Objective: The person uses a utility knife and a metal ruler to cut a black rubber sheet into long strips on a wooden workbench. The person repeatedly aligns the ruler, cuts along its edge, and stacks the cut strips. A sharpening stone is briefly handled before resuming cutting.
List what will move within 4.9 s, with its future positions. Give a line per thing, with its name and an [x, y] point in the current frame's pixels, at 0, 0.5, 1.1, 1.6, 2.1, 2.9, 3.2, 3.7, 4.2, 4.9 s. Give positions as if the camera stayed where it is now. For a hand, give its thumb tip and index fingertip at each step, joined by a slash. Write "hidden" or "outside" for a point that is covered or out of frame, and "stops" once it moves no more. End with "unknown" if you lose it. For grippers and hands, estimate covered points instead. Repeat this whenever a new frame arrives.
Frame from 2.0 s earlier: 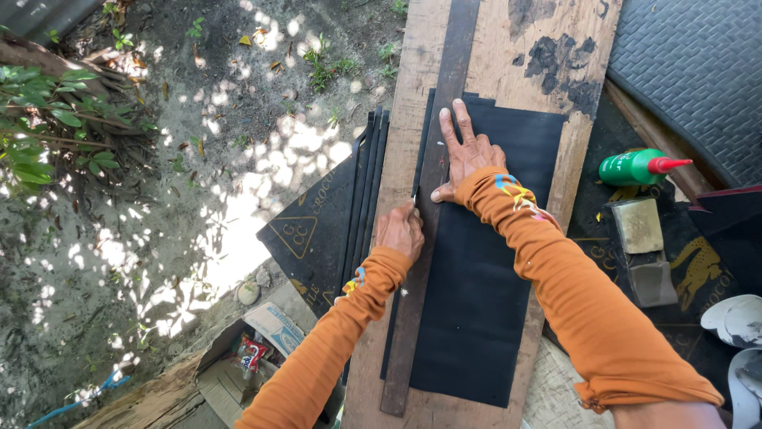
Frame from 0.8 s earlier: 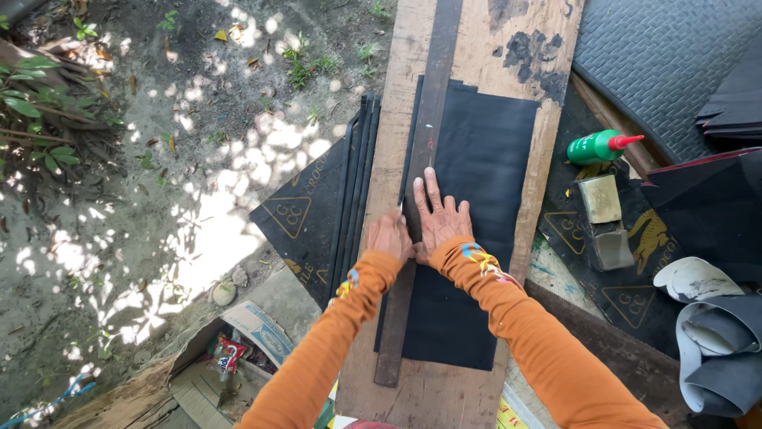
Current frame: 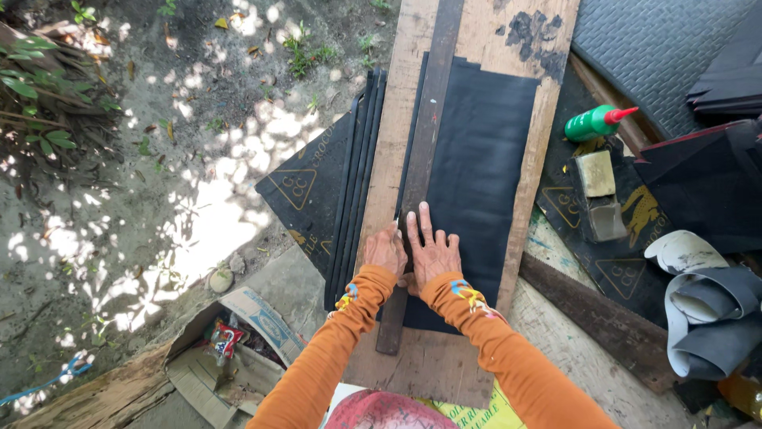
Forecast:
small utility knife: [395, 226] [394, 242] [387, 278] [387, 301] [379, 345] [357, 306] [338, 285] [404, 89] [413, 62] [411, 64]
left hand: [397, 234]/[395, 225] [394, 254]/[393, 242] [398, 294]/[391, 281] [386, 316]/[386, 303] [377, 361]/[377, 341] [378, 315]/[353, 310] [344, 286]/[338, 277] [407, 90]/[411, 89] [411, 64]/[415, 76] [415, 67]/[417, 68]
right hand: [411, 287]/[414, 213] [413, 284]/[413, 214] [409, 307]/[396, 238] [400, 310]/[397, 238] [399, 310]/[396, 237] [399, 310]/[408, 230] [414, 256]/[411, 210] [423, 150]/[436, 60] [422, 150]/[434, 62] [420, 150]/[431, 62]

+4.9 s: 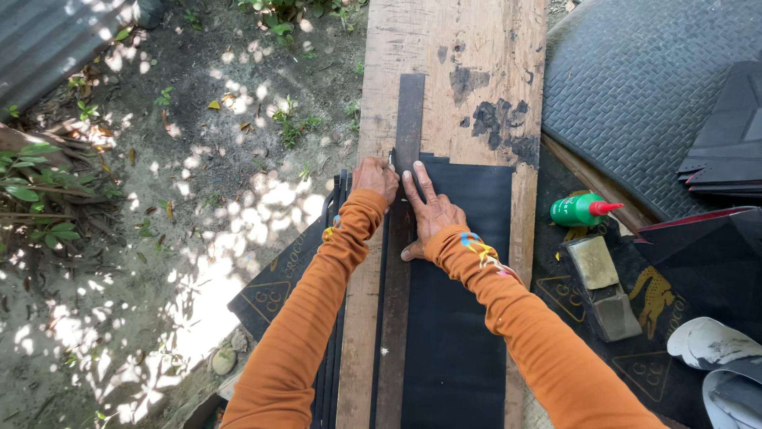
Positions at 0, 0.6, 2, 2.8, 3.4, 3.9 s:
small utility knife: [391, 162] [392, 163] [387, 242] [384, 322] [385, 319] [385, 354]
left hand: [395, 166]/[397, 166] [392, 170]/[386, 165] [389, 248]/[388, 243] [384, 332]/[386, 323] [387, 331]/[386, 320] [385, 368]/[386, 358]
right hand: [405, 260]/[406, 169] [406, 261]/[407, 171] [405, 334]/[405, 252] [402, 334]/[404, 255] [406, 406]/[399, 324] [404, 403]/[397, 324]

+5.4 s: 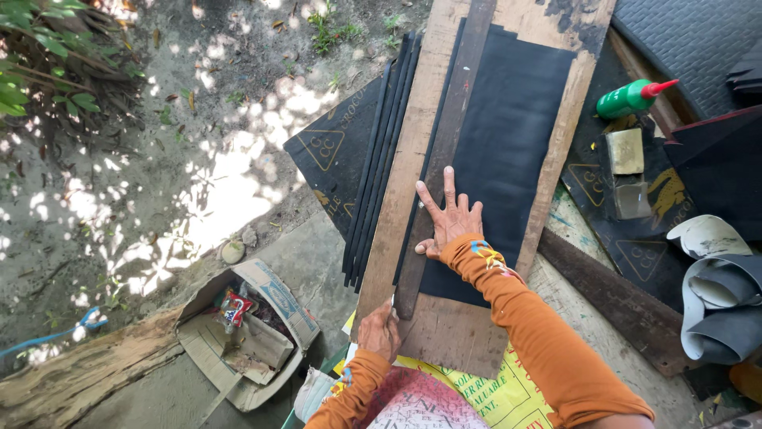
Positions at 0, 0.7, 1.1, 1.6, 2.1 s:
small utility knife: [393, 304] [394, 254] [590, 186] [614, 173] [622, 162]
left hand: [388, 319]/[390, 303] [403, 262]/[404, 248] [591, 195]/[591, 178] [610, 174]/[614, 165] [613, 170]/[619, 160]
right hand: [421, 250]/[418, 181] [584, 232]/[581, 241] [539, 271]/[547, 266] [541, 266]/[556, 261] [541, 258]/[554, 254]

